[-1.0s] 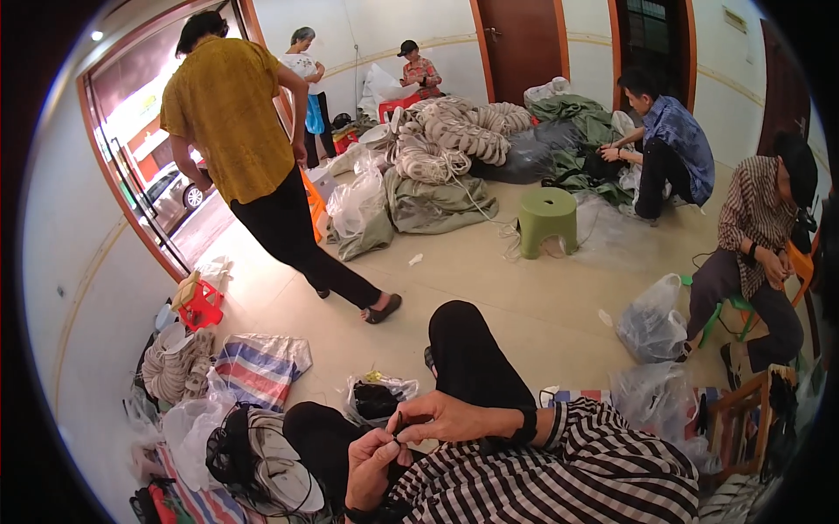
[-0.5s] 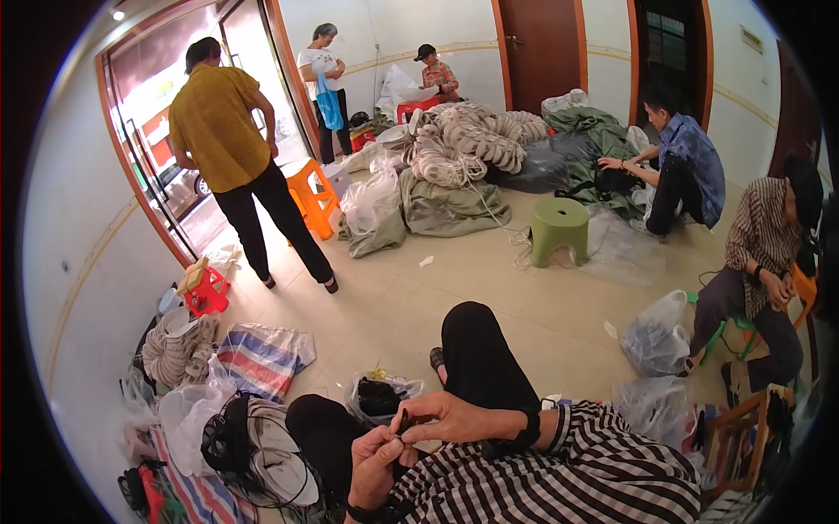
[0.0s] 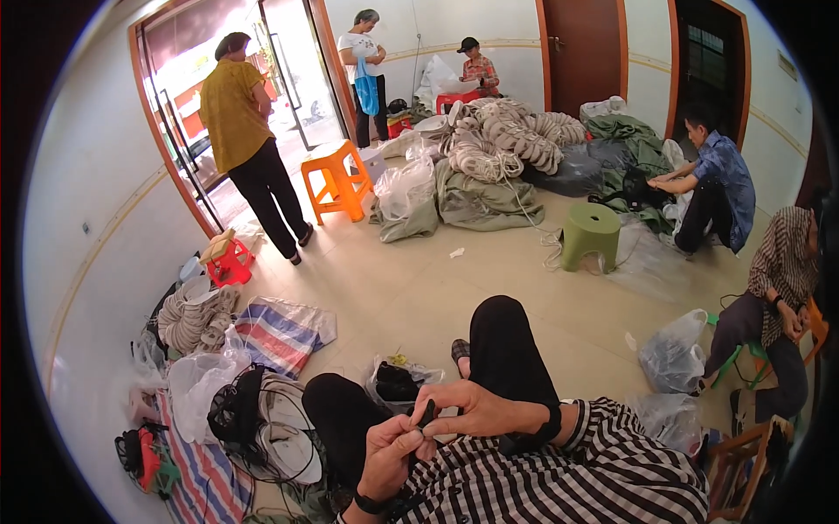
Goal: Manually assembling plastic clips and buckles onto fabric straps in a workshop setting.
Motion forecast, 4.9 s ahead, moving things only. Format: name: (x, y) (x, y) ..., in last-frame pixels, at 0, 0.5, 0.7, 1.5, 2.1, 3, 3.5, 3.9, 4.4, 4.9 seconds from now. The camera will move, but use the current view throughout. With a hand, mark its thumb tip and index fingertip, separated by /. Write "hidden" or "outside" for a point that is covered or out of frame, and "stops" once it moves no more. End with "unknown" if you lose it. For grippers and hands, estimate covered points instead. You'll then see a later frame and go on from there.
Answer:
black fabric strap with buckle: (426, 415) (424, 423) (437, 408) (438, 405) (422, 417) (438, 422) (439, 425) (439, 426) stops
left hand: (414, 434)/(423, 436) (413, 439)/(415, 451) (416, 428)/(423, 440) (425, 419)/(434, 427) (418, 411)/(411, 413) (413, 421)/(427, 434) (418, 424)/(429, 436) (422, 425)/(432, 440) stops
right hand: (427, 427)/(419, 423) (423, 438)/(415, 431) (433, 423)/(422, 416) (434, 420)/(427, 412) (427, 414)/(426, 409) (444, 432)/(435, 415) (443, 428)/(433, 415) (443, 432)/(434, 417) (449, 436)/(438, 424) (449, 437)/(441, 424)

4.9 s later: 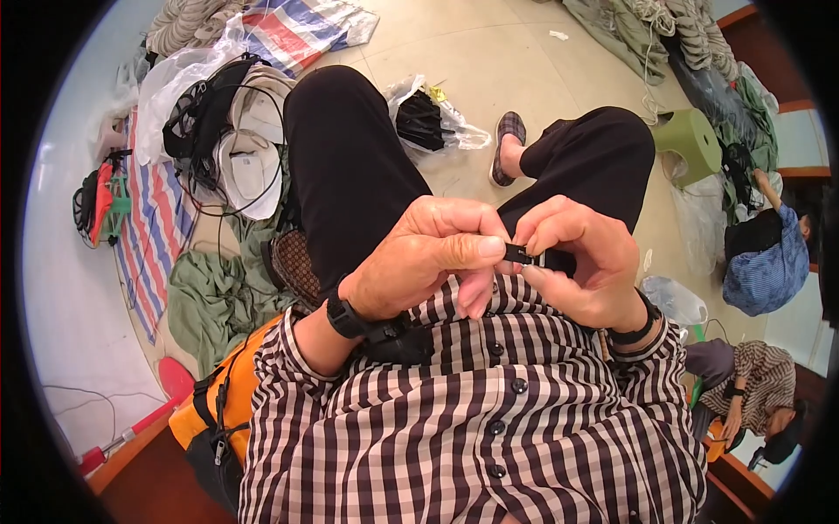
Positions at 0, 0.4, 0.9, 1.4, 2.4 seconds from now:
left hand: (499, 236)/(495, 266) (499, 241)/(505, 263) (500, 255)/(503, 275) (490, 248)/(492, 275) (489, 253)/(497, 289)
right hand: (528, 269)/(537, 244) (533, 265)/(537, 243) (527, 273)/(528, 245) (522, 277)/(521, 257) (528, 281)/(532, 249)

